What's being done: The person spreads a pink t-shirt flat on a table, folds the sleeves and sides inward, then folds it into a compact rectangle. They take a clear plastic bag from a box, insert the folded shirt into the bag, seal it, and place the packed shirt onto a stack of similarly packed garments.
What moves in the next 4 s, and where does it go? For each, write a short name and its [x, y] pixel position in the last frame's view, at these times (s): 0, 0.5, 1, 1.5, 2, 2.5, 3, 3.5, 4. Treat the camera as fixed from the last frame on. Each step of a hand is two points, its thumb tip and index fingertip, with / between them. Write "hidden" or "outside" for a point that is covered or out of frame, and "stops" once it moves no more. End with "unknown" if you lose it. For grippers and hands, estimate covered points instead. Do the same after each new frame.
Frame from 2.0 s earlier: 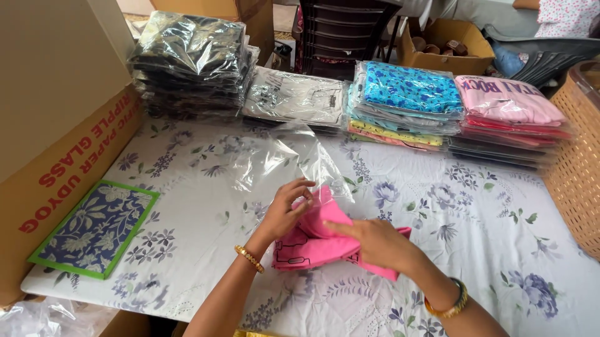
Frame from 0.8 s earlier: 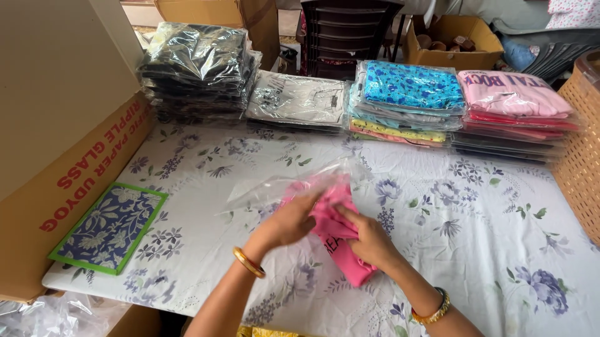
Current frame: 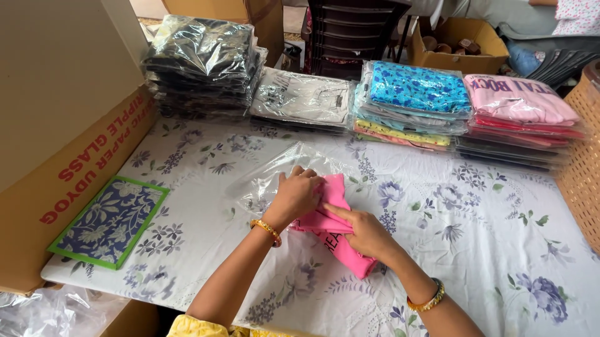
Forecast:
pink printed t-shirt: [333, 220] [330, 217] [323, 192] [323, 197] [308, 216] [308, 219] [311, 217] [308, 218] [304, 227]
clear plastic bag: [286, 180] [297, 173] [309, 161] [299, 176] [282, 211] [282, 216] [277, 215] [274, 213] [281, 220]
left hand: [319, 194]/[324, 180] [329, 188]/[332, 183] [265, 186]/[232, 175] [311, 233]/[302, 214] [337, 305]/[358, 299] [264, 158]/[275, 156] [270, 178]/[274, 173] [264, 170]/[267, 167] [268, 174]/[265, 166]
right hand: [352, 234]/[325, 203] [347, 228]/[321, 201] [338, 212]/[336, 170] [336, 207]/[329, 171] [331, 243]/[325, 209] [334, 254]/[325, 240] [322, 207]/[303, 192] [296, 238]/[286, 200] [302, 252]/[275, 211]

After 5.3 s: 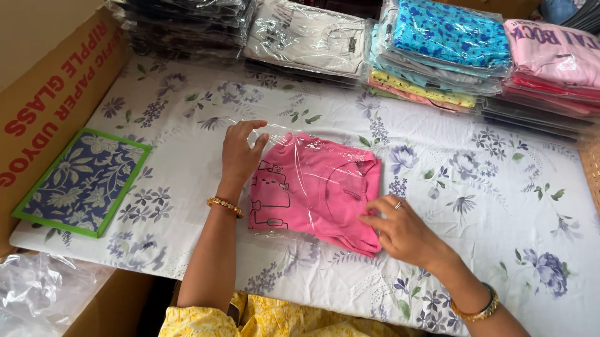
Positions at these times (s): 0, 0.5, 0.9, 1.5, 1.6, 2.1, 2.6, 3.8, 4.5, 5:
pink printed t-shirt: [317, 193] [312, 188] [311, 187] [316, 188] [314, 192] [315, 187] [315, 188] [305, 196] [275, 184] [276, 188]
clear plastic bag: [305, 190] [296, 186] [292, 187] [293, 186] [293, 187] [292, 187] [292, 180] [290, 187] [278, 185] [281, 190]
left hand: [265, 135]/[263, 124] [260, 130]/[257, 118] [262, 128]/[258, 116] [257, 124]/[252, 114] [254, 123]/[248, 113] [253, 124]/[247, 114] [247, 119]/[242, 110] [258, 133]/[253, 118] [308, 169]/[310, 143] [322, 180]/[327, 153]
right hand: [381, 232]/[360, 218] [332, 226]/[314, 189] [299, 241]/[277, 217] [300, 209]/[290, 198] [293, 222]/[278, 203] [286, 212]/[275, 208] [285, 219]/[268, 198] [277, 218]/[254, 181] [272, 217]/[258, 201] [292, 183]/[285, 169]

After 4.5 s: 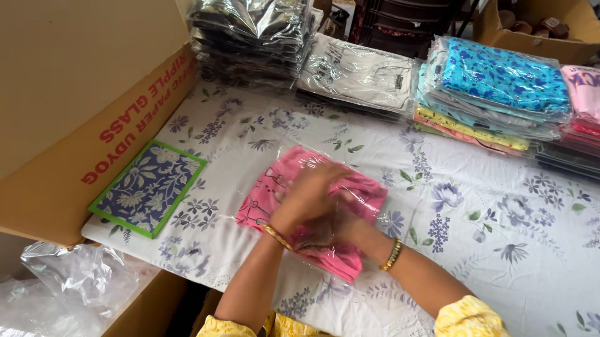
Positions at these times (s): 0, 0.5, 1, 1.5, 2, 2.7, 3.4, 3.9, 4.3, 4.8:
pink printed t-shirt: [314, 210] [313, 214] [306, 211] [313, 210] [307, 205] [304, 203] [308, 208] [322, 204] [359, 210] [359, 206]
clear plastic bag: [317, 212] [318, 216] [311, 213] [317, 212] [312, 208] [313, 208] [319, 213] [330, 211] [360, 222] [360, 219]
left hand: [348, 200]/[353, 174] [362, 212]/[369, 186] [358, 214]/[362, 189] [358, 208]/[363, 185] [357, 210]/[363, 187] [325, 181]/[319, 154] [296, 187]/[286, 153] [285, 164]/[280, 132] [324, 181]/[340, 164] [303, 253]/[331, 233]
right hand: [307, 242]/[294, 225] [327, 211]/[321, 197] [317, 216]/[309, 194] [331, 202]/[323, 188] [333, 197]/[326, 180] [329, 257]/[315, 214] [368, 235]/[361, 208] [396, 215]/[399, 186] [459, 252]/[453, 233] [417, 242]/[406, 234]

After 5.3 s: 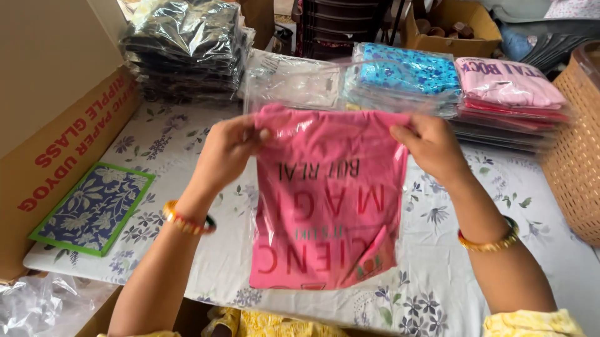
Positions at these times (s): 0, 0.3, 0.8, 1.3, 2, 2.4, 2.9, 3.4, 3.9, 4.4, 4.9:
pink printed t-shirt: [326, 198] [349, 122] [344, 197] [324, 201] [325, 192] [318, 192] [315, 187] [310, 188] [314, 190] [306, 192] [304, 196]
clear plastic bag: [326, 183] [353, 125] [344, 184] [325, 193] [335, 193] [324, 199] [323, 193] [315, 193] [323, 196] [315, 199] [313, 202]
left hand: [266, 136]/[266, 134] [273, 129]/[282, 114] [288, 124]/[285, 121] [287, 219]/[283, 180] [277, 210]/[263, 172] [288, 187]/[289, 160] [356, 250]/[375, 231] [357, 248]/[362, 236] [382, 262]/[398, 251] [372, 264]/[388, 258] [374, 265]/[386, 256]
right hand: [397, 129]/[393, 125] [428, 122]/[423, 123] [403, 135]/[404, 124] [363, 249]/[364, 222] [406, 212]/[419, 189] [370, 280]/[376, 245] [378, 233]/[370, 217] [338, 234]/[326, 196] [306, 220]/[296, 189] [285, 216]/[269, 188] [269, 210]/[251, 187]

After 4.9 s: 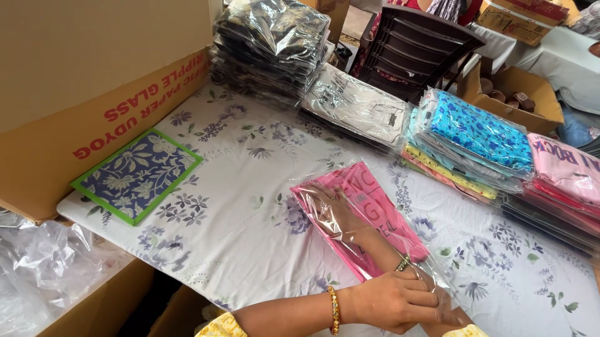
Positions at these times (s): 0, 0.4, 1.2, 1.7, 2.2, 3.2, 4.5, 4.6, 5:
pink printed t-shirt: [359, 220] [356, 218] [359, 220] [361, 223] [354, 219] [374, 240] [375, 234] stops
clear plastic bag: [367, 229] [365, 227] [368, 231] [364, 235] [360, 230] [375, 245] [372, 248] [374, 246] [375, 242]
left hand: [418, 318]/[438, 315] [414, 321]/[437, 315] [423, 323]/[446, 325] [379, 271]/[394, 234] [352, 307]/[366, 283] [325, 208]/[327, 202] [311, 292]/[328, 282] [317, 290]/[330, 282] [306, 279]/[322, 273]
right hand: [314, 220]/[303, 192] [315, 213]/[301, 194] [328, 225]/[321, 201] [417, 316]/[408, 286] [424, 250]/[433, 246] [341, 301]/[348, 275] [408, 331]/[406, 305] outside/[403, 303] [387, 323]/[402, 302]

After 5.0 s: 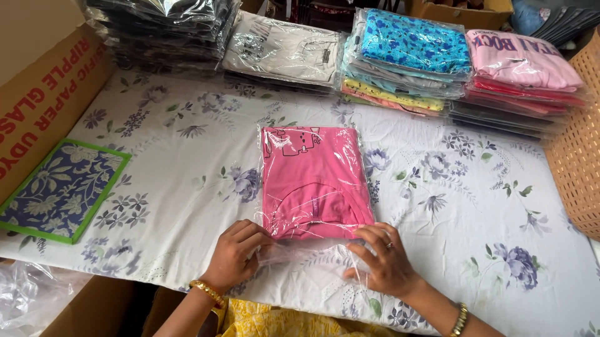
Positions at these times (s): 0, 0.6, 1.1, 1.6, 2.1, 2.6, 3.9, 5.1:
pink printed t-shirt: [314, 183] [316, 184] [314, 188] [314, 188] [316, 187] [316, 181] [306, 181] [287, 134]
clear plastic bag: [315, 195] [317, 191] [314, 189] [315, 195] [316, 198] [315, 188] [307, 182] [287, 134]
left hand: [254, 253]/[267, 243] [265, 262]/[278, 249] [266, 229]/[266, 208] [260, 235]/[256, 237] [264, 247]/[255, 222] [263, 235]/[265, 220] [257, 229]/[248, 217] [243, 146]/[236, 111]
right hand: [345, 267]/[352, 244] [369, 246]/[367, 241] [369, 222]/[371, 217] [383, 233]/[382, 230] [374, 247]/[376, 217] [378, 239]/[378, 219] [374, 247]/[354, 228] [328, 133]/[327, 108]

